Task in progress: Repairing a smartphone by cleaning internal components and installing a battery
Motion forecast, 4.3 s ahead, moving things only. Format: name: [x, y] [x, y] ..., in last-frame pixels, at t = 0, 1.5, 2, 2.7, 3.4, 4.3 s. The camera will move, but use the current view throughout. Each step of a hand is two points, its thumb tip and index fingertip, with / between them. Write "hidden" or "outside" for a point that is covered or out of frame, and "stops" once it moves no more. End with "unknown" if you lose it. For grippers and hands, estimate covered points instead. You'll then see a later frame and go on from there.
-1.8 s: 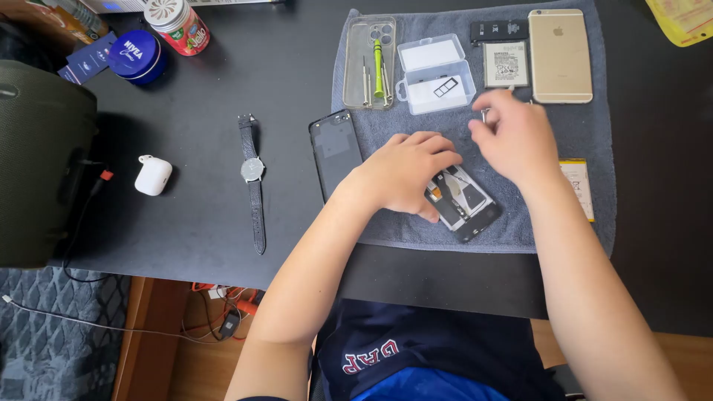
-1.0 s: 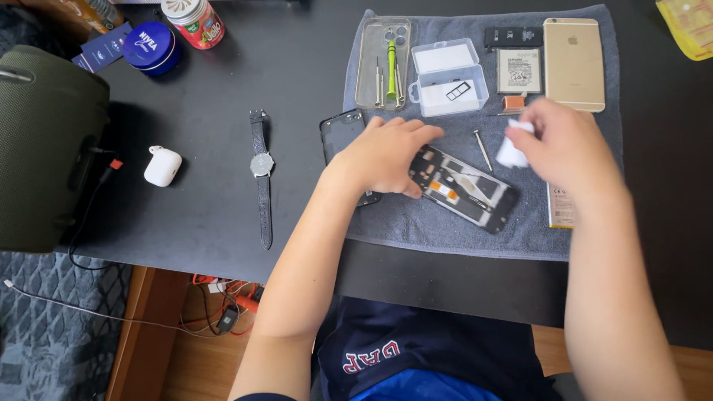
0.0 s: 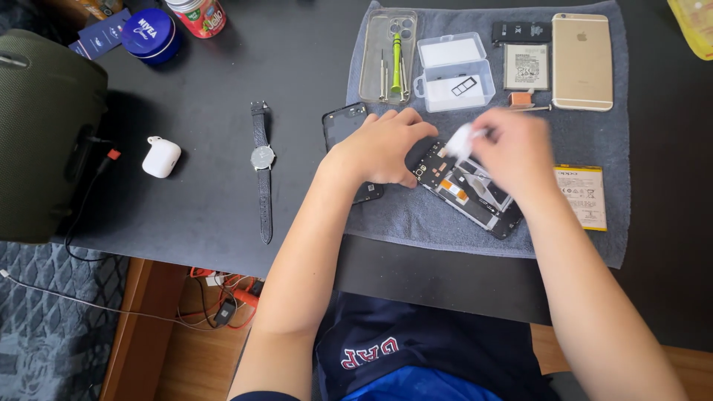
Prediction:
small white wipe: [462, 141] [442, 148] [470, 127] [457, 140] [438, 154] [434, 161]
right hand: [475, 140]/[470, 130] [452, 161]/[444, 154] [481, 125]/[478, 117] [467, 141]/[459, 141] [450, 164]/[438, 162] [452, 160]/[441, 153]

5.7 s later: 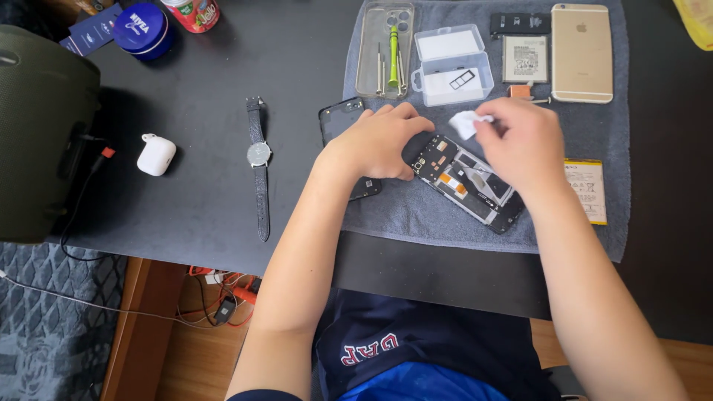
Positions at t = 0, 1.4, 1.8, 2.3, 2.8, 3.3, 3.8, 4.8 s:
small white wipe: [466, 124] [456, 133] [435, 153] [422, 164] [437, 147] [467, 125] [446, 142] [442, 146]
right hand: [483, 123]/[476, 116] [471, 132]/[460, 128] [455, 147]/[444, 144] [437, 170]/[428, 168] [451, 153]/[439, 149] [484, 125]/[480, 116] [462, 142]/[457, 131] [457, 149]/[445, 146]

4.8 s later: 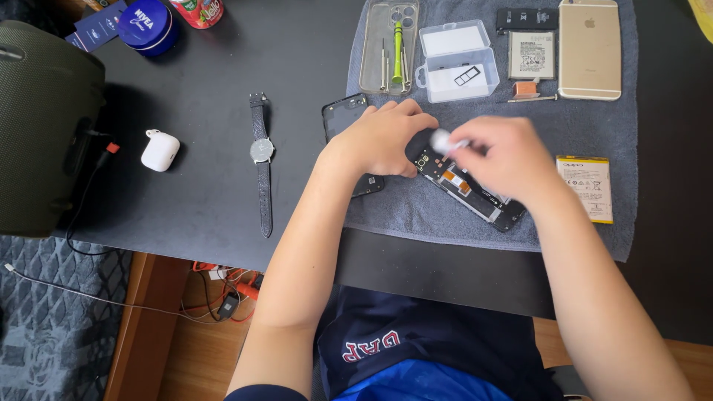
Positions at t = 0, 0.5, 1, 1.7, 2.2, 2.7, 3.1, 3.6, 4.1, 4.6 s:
small white wipe: [444, 143] [466, 124] [448, 139] [455, 138] [429, 162] [428, 163] [462, 137] [443, 150] [442, 152] [546, 101]
right hand: [460, 145]/[448, 142] [483, 124]/[477, 117] [468, 139]/[458, 134] [474, 134]/[464, 128] [450, 162]/[437, 159] [447, 168]/[430, 166] [481, 128]/[470, 124] [463, 147]/[452, 143] [466, 149]/[456, 142] [573, 97]/[565, 85]

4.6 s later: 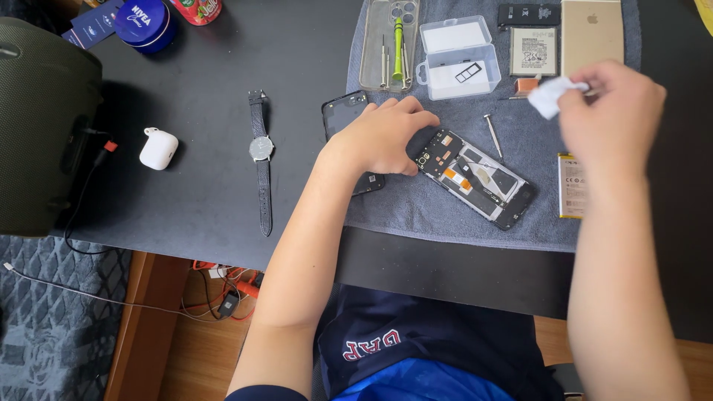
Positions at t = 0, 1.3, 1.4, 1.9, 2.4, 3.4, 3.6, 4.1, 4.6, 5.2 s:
opened black smartphone: [472, 177] [451, 190] [451, 190] [449, 187] stops
small white wipe: [550, 97] hidden hidden [565, 104] stops
white battery with yellow edges: [573, 185] [573, 185] [573, 185] [573, 185] [573, 185] [573, 185] [573, 185] [576, 188] [535, 181] [434, 186]
left hand: [413, 173]/[437, 126] [433, 166]/[447, 116] [433, 166]/[438, 126] [433, 158]/[440, 125] [420, 104]/[423, 93] [441, 131]/[437, 112] [447, 150]/[447, 124] [434, 148]/[437, 129] [432, 155]/[434, 134] [432, 154]/[435, 132]
right hand: [577, 93]/[569, 81] [535, 97]/[529, 97] [510, 117]/[503, 113] [493, 128]/[491, 122] [500, 130]/[499, 113] [501, 113]/[503, 103] [590, 85]/[597, 66] [585, 229]/[585, 160] [590, 169]/[586, 134] [476, 176]/[462, 153]

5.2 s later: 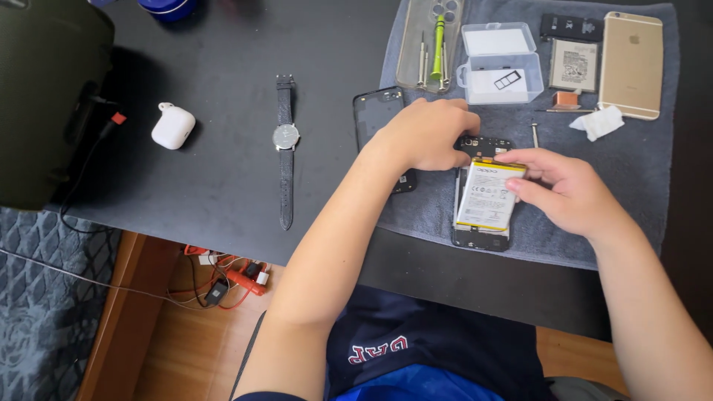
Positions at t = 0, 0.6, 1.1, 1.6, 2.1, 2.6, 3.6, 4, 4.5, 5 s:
left hand: [468, 161]/[472, 138] [466, 151]/[470, 142] [470, 176]/[478, 138] [468, 167]/[497, 141] [479, 143]/[472, 124] [468, 141]/[470, 137] [458, 145]/[460, 143] stops
right hand: [511, 187]/[498, 162] [501, 195]/[483, 172] [487, 233]/[477, 191] [453, 261]/[493, 184] [505, 244]/[507, 179] [540, 137]/[537, 132] [516, 75]/[497, 74] [506, 72]/[500, 71] [500, 83]/[500, 88] [506, 79]/[498, 86]

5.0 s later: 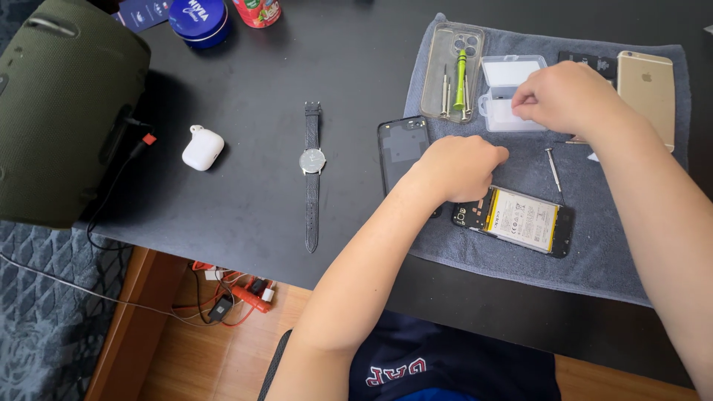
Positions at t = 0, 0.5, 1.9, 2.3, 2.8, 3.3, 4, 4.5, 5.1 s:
small silver screwdriver: [554, 172] [554, 172] [554, 172] [554, 172] [554, 172] [554, 172] [554, 172] [555, 171] [612, 147]
left hand: [480, 170]/[483, 170] [481, 171]/[484, 170] [477, 168]/[483, 169] [476, 168]/[483, 169] [476, 167]/[485, 169] [505, 144]/[501, 142] [552, 146]/[548, 158] [558, 149]/[552, 155] [550, 154]/[546, 159]
right hand: [527, 108]/[519, 114] [526, 112]/[522, 120] [520, 100]/[511, 106] [523, 98]/[513, 108] [520, 102]/[521, 111] [535, 117]/[527, 115] [560, 159]/[550, 157] [559, 153]/[562, 148] [625, 120]/[642, 107]

